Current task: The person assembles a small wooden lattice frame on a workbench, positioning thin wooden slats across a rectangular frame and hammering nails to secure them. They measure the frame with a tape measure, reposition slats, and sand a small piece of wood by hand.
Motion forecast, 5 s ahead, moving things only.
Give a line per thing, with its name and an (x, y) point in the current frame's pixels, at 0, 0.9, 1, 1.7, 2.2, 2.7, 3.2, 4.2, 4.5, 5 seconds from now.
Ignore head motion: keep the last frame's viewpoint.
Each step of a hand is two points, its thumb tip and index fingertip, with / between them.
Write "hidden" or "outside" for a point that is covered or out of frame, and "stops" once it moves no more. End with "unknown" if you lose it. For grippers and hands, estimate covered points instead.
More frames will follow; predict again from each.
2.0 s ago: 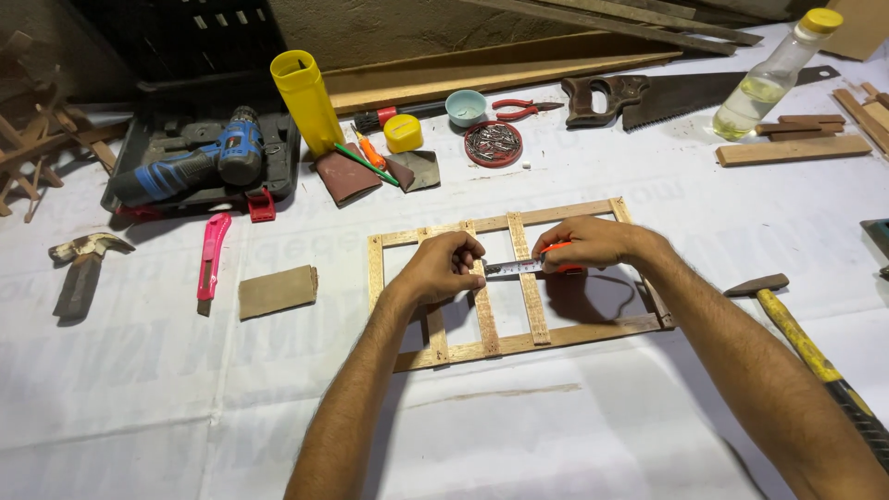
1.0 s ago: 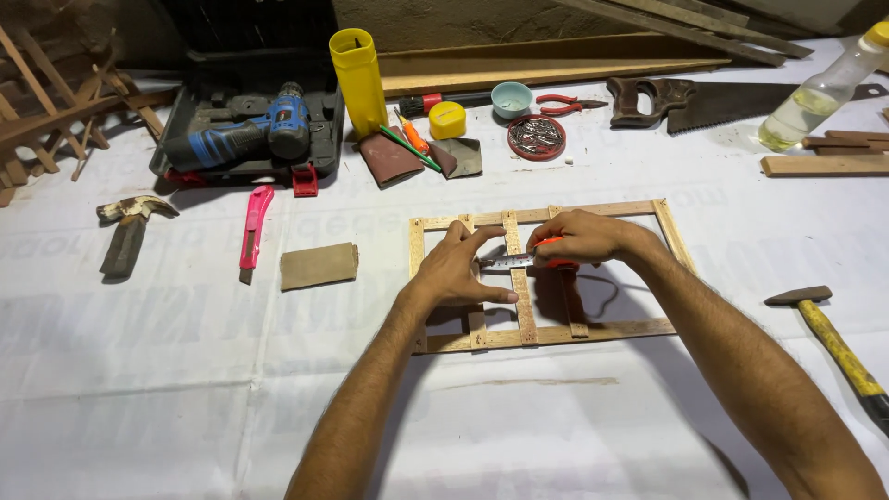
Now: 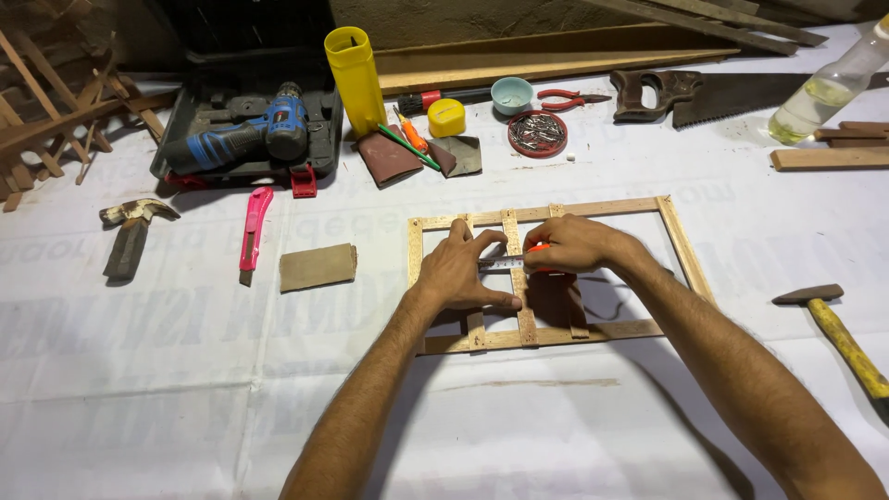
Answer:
orange tape measure: (545, 258) (545, 217) (545, 217) (541, 215) (523, 234) (354, 226) (331, 211) (347, 208) stops
left hand: (518, 313)/(501, 240) (495, 304)/(475, 244) (494, 304)/(475, 245) (502, 286)/(475, 241) (467, 242)/(453, 227) (323, 235)/(309, 236) (308, 212)/(299, 202) (441, 267)/(440, 252) (477, 287)/(478, 277) (510, 299)/(505, 276)
right hand: (529, 263)/(533, 260) (528, 220)/(528, 216) (526, 220)/(527, 216) (529, 226)/(531, 215) (503, 260)/(494, 237) (344, 250)/(343, 203) (323, 232)/(323, 181) (526, 229)/(538, 212) (544, 268)/(551, 258) (528, 281)/(541, 264)

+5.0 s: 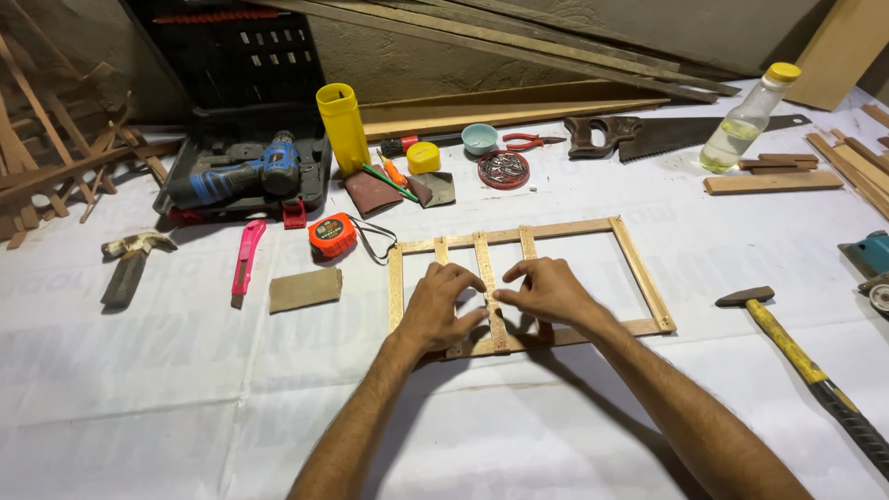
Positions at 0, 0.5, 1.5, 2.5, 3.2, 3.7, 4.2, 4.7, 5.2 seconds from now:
orange tape measure: (332, 236) (332, 236) (326, 237) (502, 234) (556, 318) (555, 325) (558, 326) (561, 313) (361, 260)
left hand: (482, 312)/(477, 292) (496, 335)/(489, 302) (296, 255)/(296, 235) (471, 235)/(459, 233) (460, 308)/(465, 291) (464, 314)/(488, 293) (463, 318)/(491, 295) (462, 309)/(461, 288) (335, 276)/(341, 260)
right hand: (499, 297)/(511, 283) (499, 312)/(504, 292) (342, 262)/(340, 218) (479, 247)/(470, 240) (521, 305)/(533, 323) (520, 315)/(523, 323) (521, 314)/(529, 329) (525, 300)/(531, 312) (354, 303)/(353, 243)

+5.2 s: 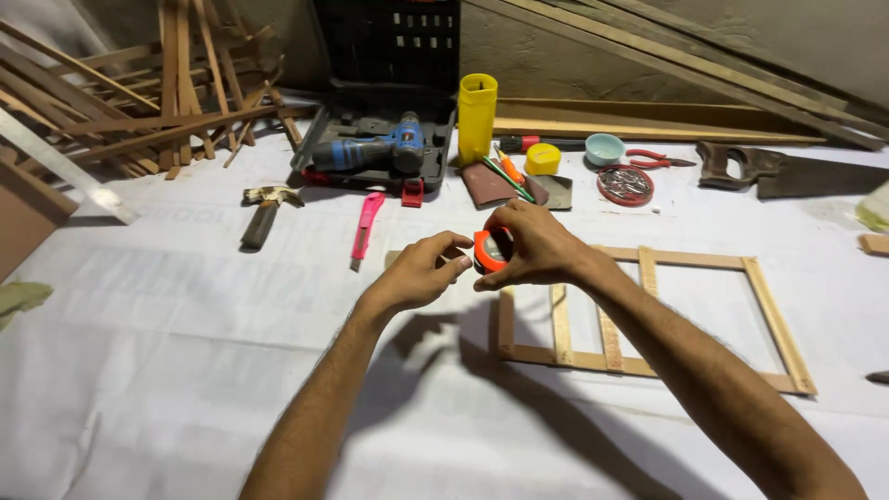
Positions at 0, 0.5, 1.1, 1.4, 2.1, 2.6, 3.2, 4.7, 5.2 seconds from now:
orange tape measure: (490, 251) (416, 223) (447, 236) (435, 225) stops
small metal nail: hidden hidden hidden hidden hidden hidden hidden (668, 187) (724, 189)
left hand: (469, 262)/(472, 247) (400, 233)/(398, 220) (442, 226)/(441, 219) (525, 223)/(530, 212) (627, 221)/(624, 215) (604, 214)/(602, 206) (606, 211)/(606, 208) (660, 184)/(654, 176) (723, 186)/(717, 185)
right hand: (483, 291)/(491, 233) (401, 254)/(409, 202) (455, 258)/(467, 200) (549, 278)/(560, 223) (695, 273)/(705, 253) (671, 227)/(675, 222) (645, 218)/(648, 218) (682, 196)/(670, 197) (735, 191)/(723, 198)

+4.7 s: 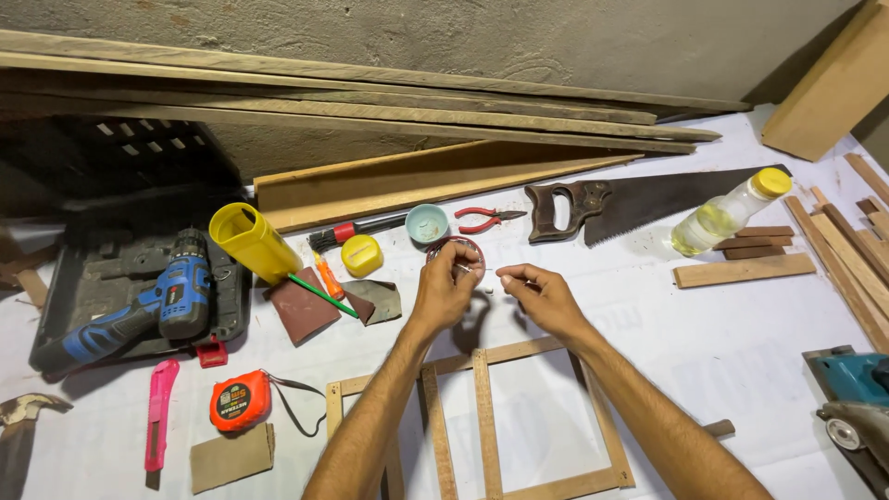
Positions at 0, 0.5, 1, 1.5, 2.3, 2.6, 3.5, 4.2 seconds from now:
hammer with yellow and black handle: (720, 431) (720, 431) (720, 431) (781, 491) (690, 410) (588, 378) (626, 356) (638, 347)
small metal nail: (489, 271) (536, 283) (595, 344) (790, 470) (646, 433) (455, 440) hidden hidden
left hand: (479, 271)/(472, 260) (533, 283)/(529, 277) (593, 330)/(589, 327) (794, 476)/(778, 468) (646, 442)/(641, 430) (455, 449)/(454, 434) (332, 441)/(326, 426) (342, 420)/(339, 410)
right hand: (504, 282)/(495, 277) (545, 286)/(537, 292) (637, 377)/(617, 374) outside (698, 482)/(689, 467) (538, 464)/(541, 450) (588, 409)/(606, 400) (612, 377)/(616, 365)

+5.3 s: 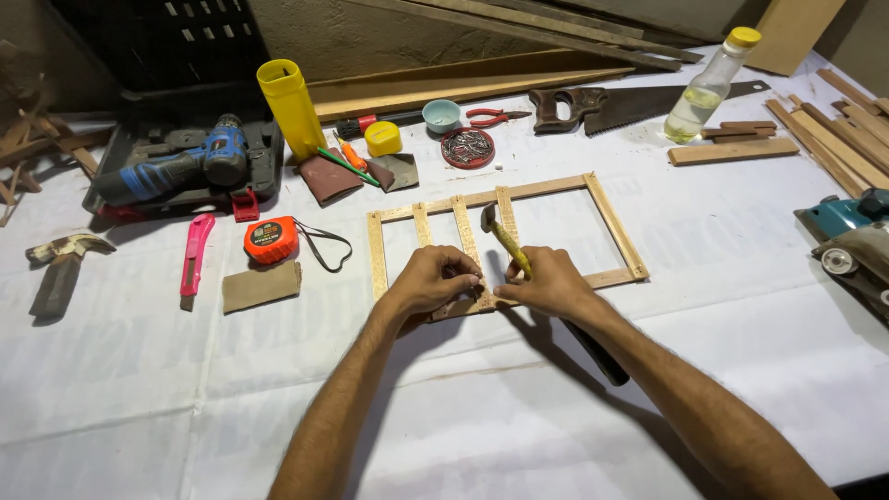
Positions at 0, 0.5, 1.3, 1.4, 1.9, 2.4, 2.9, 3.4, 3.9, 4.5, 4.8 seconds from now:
hammer with yellow and black handle: (551, 297) (553, 298) (574, 294) (579, 300) (575, 297) (575, 289) (568, 295) (568, 310) (568, 309) (609, 276) (693, 264)
small metal nail: (482, 285) (490, 293) (490, 295) (492, 297) (492, 300) hidden hidden hidden hidden hidden hidden
left hand: (476, 277)/(474, 273) (486, 300)/(486, 292) (489, 300)/(489, 294) (488, 301)/(489, 294) (489, 304)/(490, 295) (484, 294)/(484, 272) (480, 292)/(473, 262) (481, 295)/(477, 259) (482, 294)/(475, 267) (497, 264)/(489, 241) (615, 243)/(606, 189)
right hand: (501, 292)/(517, 281) (510, 291)/(522, 283) (558, 301)/(532, 263) (560, 306)/(533, 263) (562, 306)/(533, 261) (569, 306)/(536, 260) (556, 305)/(526, 260) (552, 312)/(519, 270) (550, 320)/(515, 280) (588, 279)/(581, 251) (662, 257)/(667, 244)

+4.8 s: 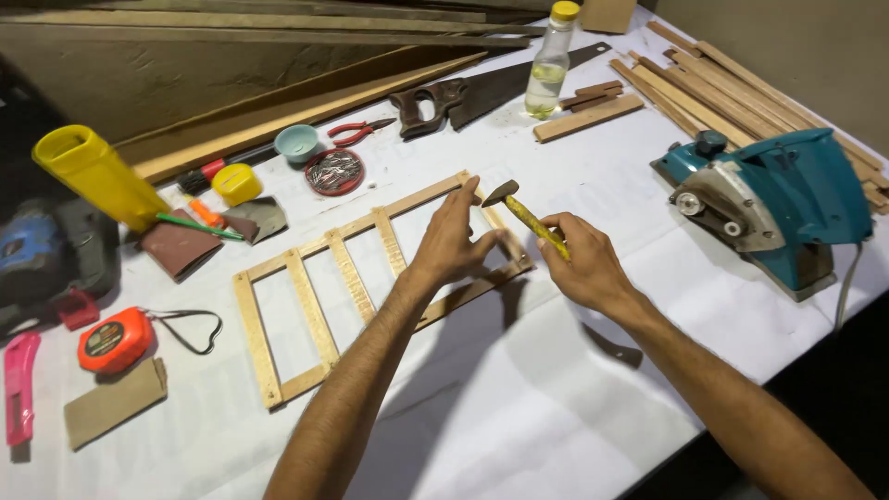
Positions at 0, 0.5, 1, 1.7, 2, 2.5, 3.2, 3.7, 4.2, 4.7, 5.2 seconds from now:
orange tape measure: (114, 342) (114, 342) (114, 342) (114, 342) (114, 342) (127, 338) (234, 278) (417, 258) (426, 279) (427, 280) (391, 250)
hammer with yellow and black handle: (563, 250) (615, 248) (590, 254) stops
left hand: (498, 237)/(476, 184) (526, 211)/(535, 195) (523, 246)/(520, 205) (234, 337)/(209, 303) (146, 373)/(88, 343) (144, 362)/(91, 323) (255, 313)/(202, 264) (322, 297)/(316, 294) (344, 324)/(342, 312) (343, 320)/(340, 312) (265, 303)/(256, 287)
right hand: (540, 243)/(544, 227) (584, 236)/(589, 224) (588, 220)/(603, 206) (271, 302)/(283, 272) (178, 340)/(193, 296) (146, 363)/(136, 297) (229, 312)/(238, 261) (400, 261)/(397, 259) (404, 278)/(408, 279) (403, 276)/(408, 278) (362, 247)/(370, 250)

